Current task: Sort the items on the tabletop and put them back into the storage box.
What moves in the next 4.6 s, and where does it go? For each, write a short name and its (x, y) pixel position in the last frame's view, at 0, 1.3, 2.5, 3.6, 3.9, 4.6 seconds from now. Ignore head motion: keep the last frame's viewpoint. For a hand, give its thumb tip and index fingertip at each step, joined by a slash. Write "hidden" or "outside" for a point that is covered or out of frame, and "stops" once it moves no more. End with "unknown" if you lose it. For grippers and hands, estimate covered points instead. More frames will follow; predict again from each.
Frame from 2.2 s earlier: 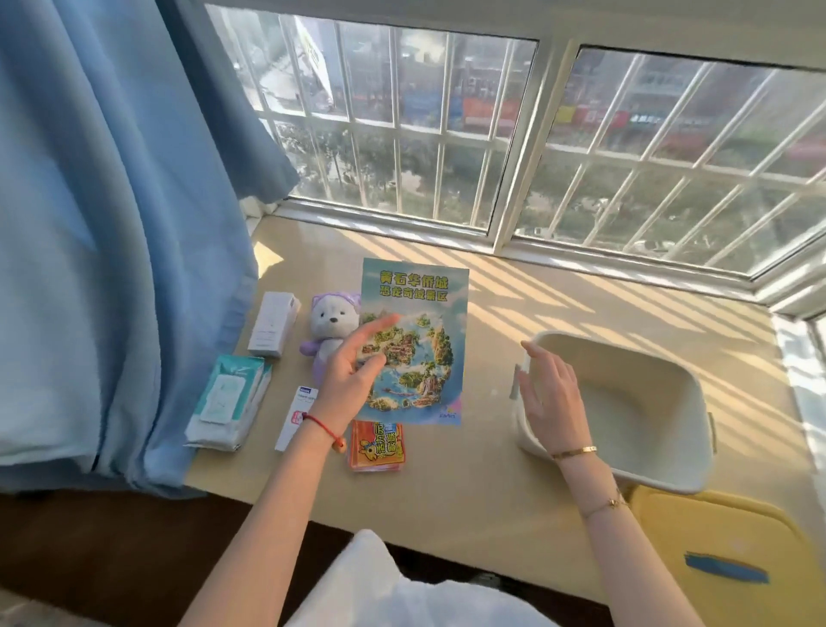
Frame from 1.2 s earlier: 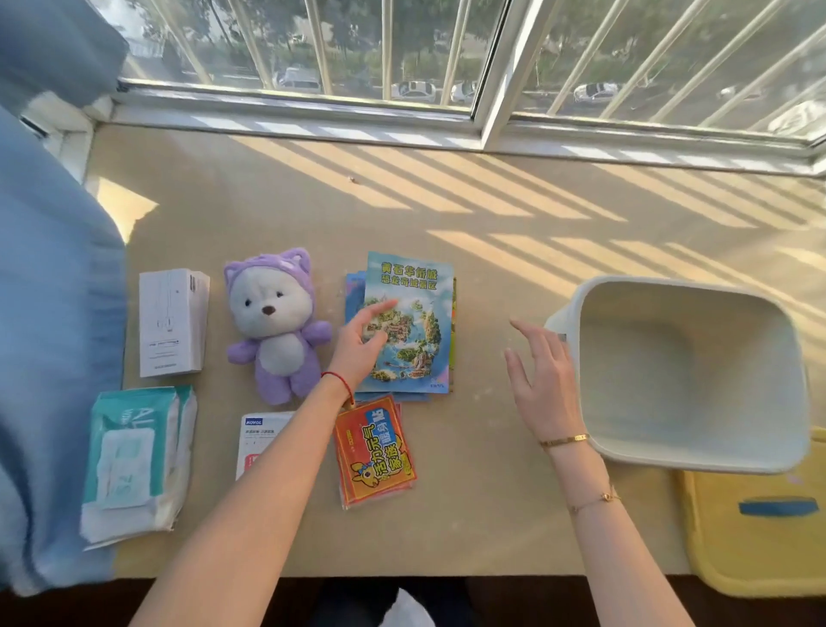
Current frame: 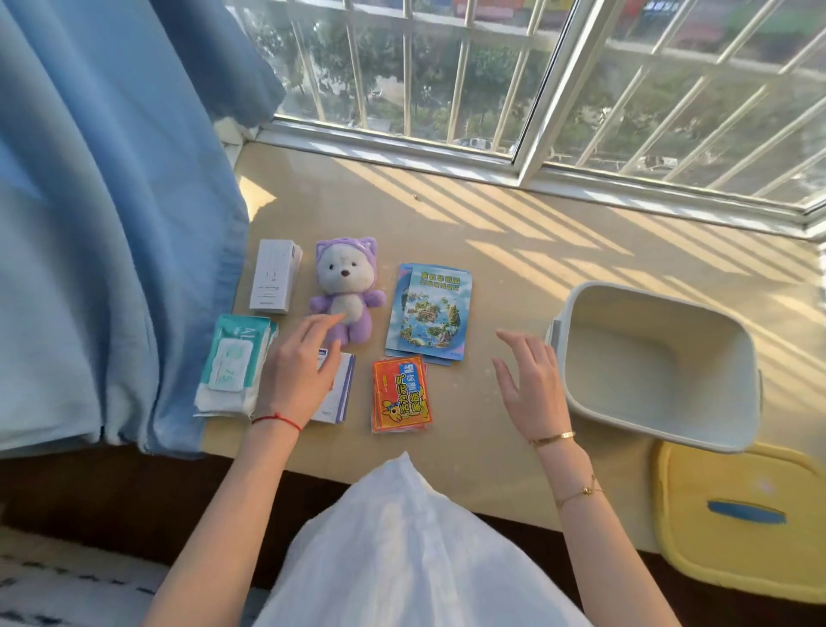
orange warming patch packets: (401, 393) (401, 393) (397, 390) (486, 335) (491, 329) (495, 332)
left hand: (334, 342)/(336, 320) (253, 371)/(262, 346) (337, 362)/(344, 341) (421, 327)/(412, 299) (424, 330)/(411, 298) (416, 334)/(415, 301)
right hand: (500, 362)/(500, 334) (390, 392)/(412, 372) (390, 393)/(420, 382) (485, 335)/(526, 306) (492, 327)/(527, 301) (493, 331)/(512, 307)

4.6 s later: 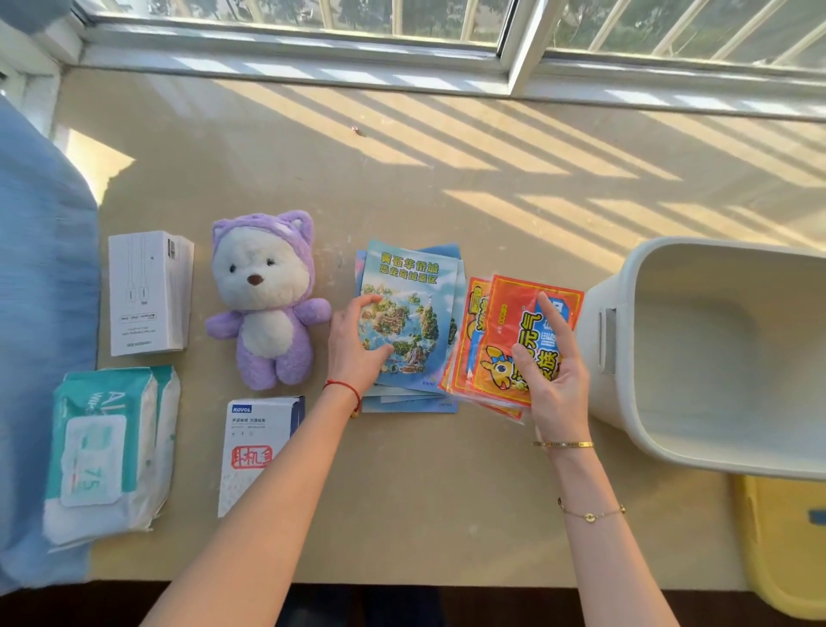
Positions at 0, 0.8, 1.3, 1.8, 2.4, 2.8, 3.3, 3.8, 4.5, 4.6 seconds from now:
blue illustrated brochures: (409, 319) (429, 313) (430, 313) (397, 336) (460, 479) outside (769, 359) (677, 345) (658, 349) (675, 353)
orange warming patch packets: (516, 344) (520, 354) (525, 348) (526, 373) (742, 621) outside outside (733, 358) (719, 364) (730, 364)
left hand: (390, 351)/(382, 301) (421, 339)/(390, 294) (410, 340)/(400, 290) (386, 371)/(372, 307) (415, 546)/(401, 416) (780, 511)/(809, 387) (756, 397)/(750, 321) (664, 372)/(665, 319) (645, 370)/(635, 322) (658, 364)/(644, 324)
right hand: (515, 346)/(540, 301) (519, 354)/(543, 317) (524, 349)/(546, 309) (524, 378)/(548, 331) outside outside outside (761, 363)/(766, 318) (746, 371)/(754, 328) (765, 376)/(773, 329)

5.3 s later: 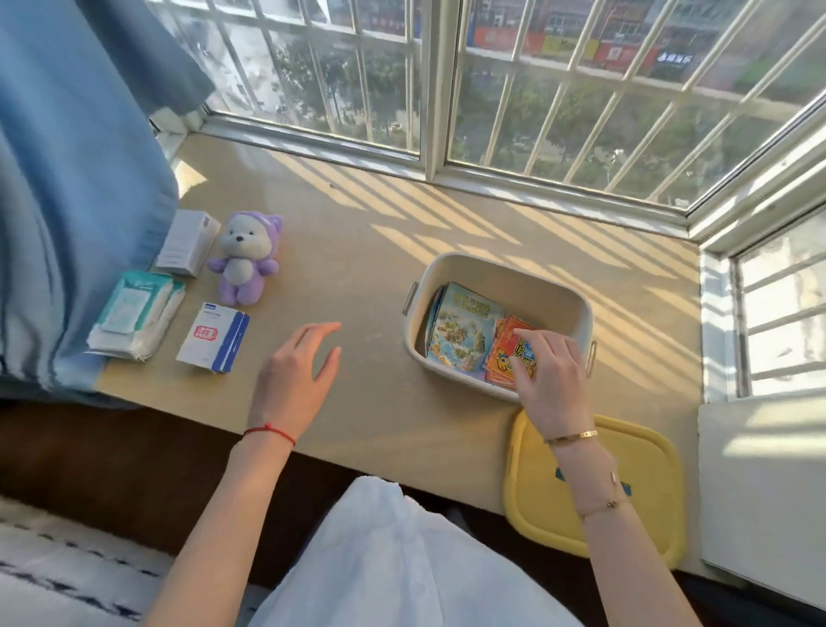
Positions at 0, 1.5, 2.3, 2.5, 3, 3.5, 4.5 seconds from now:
white and blue box with red logo: (212, 336) (212, 336) (238, 331) (256, 337) (260, 331) (236, 324) (534, 335)
white and blue box with QR code: (227, 350) (227, 350) (227, 350) (234, 346) (230, 344) (180, 308) (467, 313)
left hand: (333, 352)/(336, 328) (44, 342)/(50, 318) (181, 339)/(185, 314) (208, 351)/(208, 317) (213, 354)/(210, 316) (147, 324)/(149, 273) (473, 339)/(467, 286)
right hand: (517, 360)/(520, 335) (177, 342)/(202, 313) (226, 343)/(243, 311) (243, 350)/(264, 320) (242, 342)/(269, 316) (208, 342)/(248, 312) (529, 353)/(557, 320)

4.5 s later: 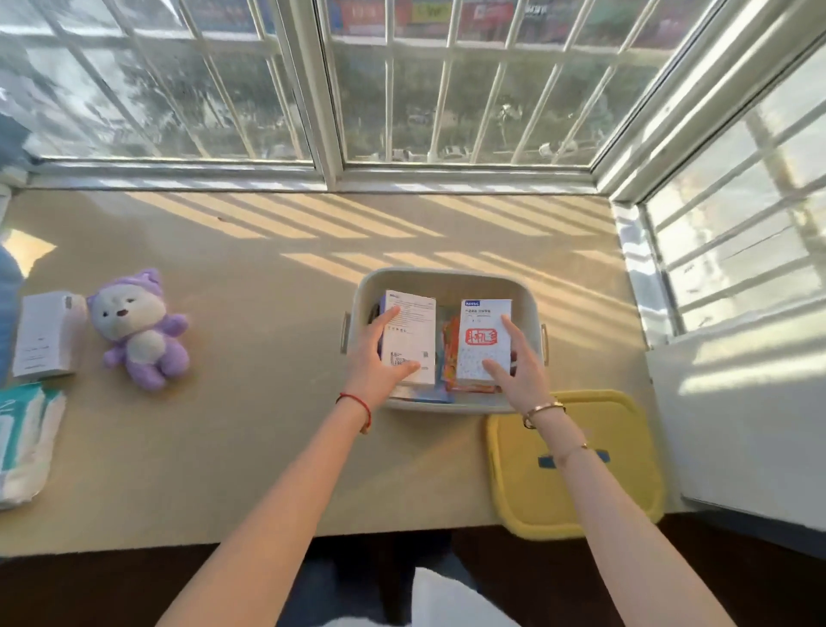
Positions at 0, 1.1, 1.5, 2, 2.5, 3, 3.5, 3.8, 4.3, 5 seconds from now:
white and blue box with QR code: (409, 337) (438, 333) stops
teal wet wipes pack: (18, 440) (18, 440) (18, 440) (18, 440) (18, 440) (18, 440) (18, 440) (18, 440) (6, 444) outside
left hand: (423, 370)/(401, 312) (448, 347)/(431, 311) (404, 371)/(402, 347) (232, 539)/(227, 505) outside outside outside outside outside outside
right hand: (485, 362)/(503, 319) (487, 349)/(499, 316) (511, 373)/(515, 347) (453, 466)/(449, 426) (217, 575)/(207, 530) outside outside (6, 442)/(21, 402) (27, 445)/(45, 414) outside/(19, 416)

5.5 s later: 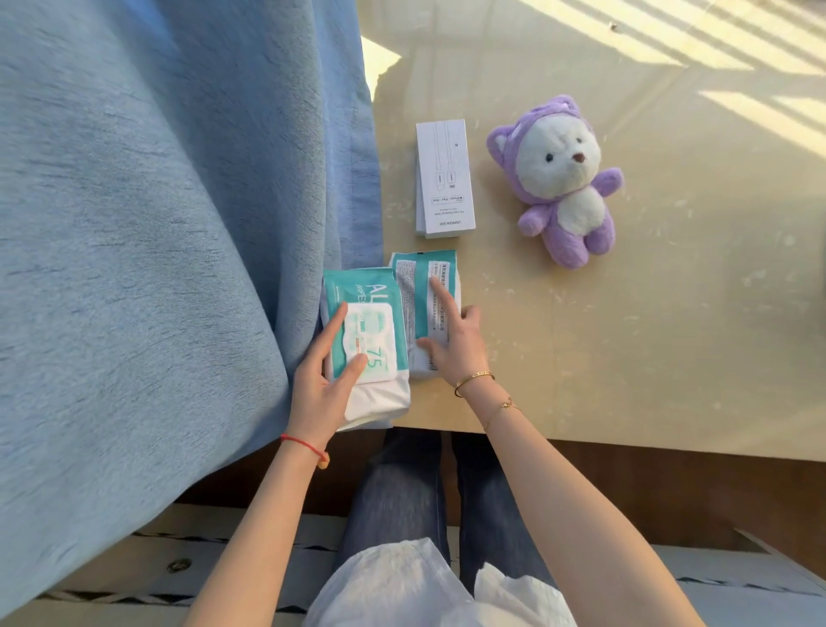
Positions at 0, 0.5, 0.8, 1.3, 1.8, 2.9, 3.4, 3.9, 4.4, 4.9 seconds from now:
teal wet wipes pack: (366, 345) (414, 365) (572, 410) outside outside outside outside stops
teal wet wipes pack: (427, 308) (529, 374) (705, 445) outside outside outside outside stops
left hand: (364, 360)/(347, 308) (413, 388)/(397, 323) (585, 447)/(590, 363) outside outside outside outside outside outside outside
right hand: (426, 340)/(436, 279) (543, 397)/(551, 348) (737, 494)/(778, 436) outside outside outside outside outside outside outside

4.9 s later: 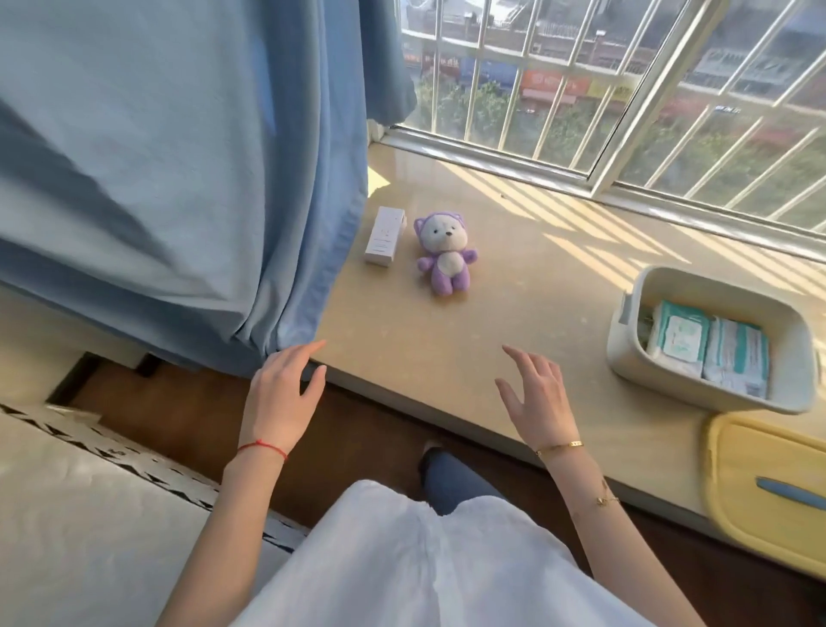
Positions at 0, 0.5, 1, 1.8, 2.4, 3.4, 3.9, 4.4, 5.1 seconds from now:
long white cable box: (385, 233) (385, 233) (385, 233) (355, 226) (333, 222) (419, 271) (589, 384) (694, 337) (692, 336)
long white cable box: hidden hidden hidden (370, 242) (362, 232) (484, 319) (688, 471) (790, 401) (741, 344)
left hand: (320, 369)/(322, 343) (334, 254)/(334, 235) (368, 230)/(365, 213) (349, 235)/(343, 205) (329, 231)/(322, 206) (403, 287)/(415, 240) (575, 410)/(590, 354) (691, 361)/(693, 308) (699, 348)/(688, 314)
right hand: (501, 382)/(507, 349) (451, 275)/(459, 250) (419, 234)/(427, 224) (376, 238)/(395, 229) (351, 249)/(374, 237) (476, 336)/(504, 313) (679, 495)/(719, 463) (787, 422)/(816, 390) (744, 358)/(750, 333)

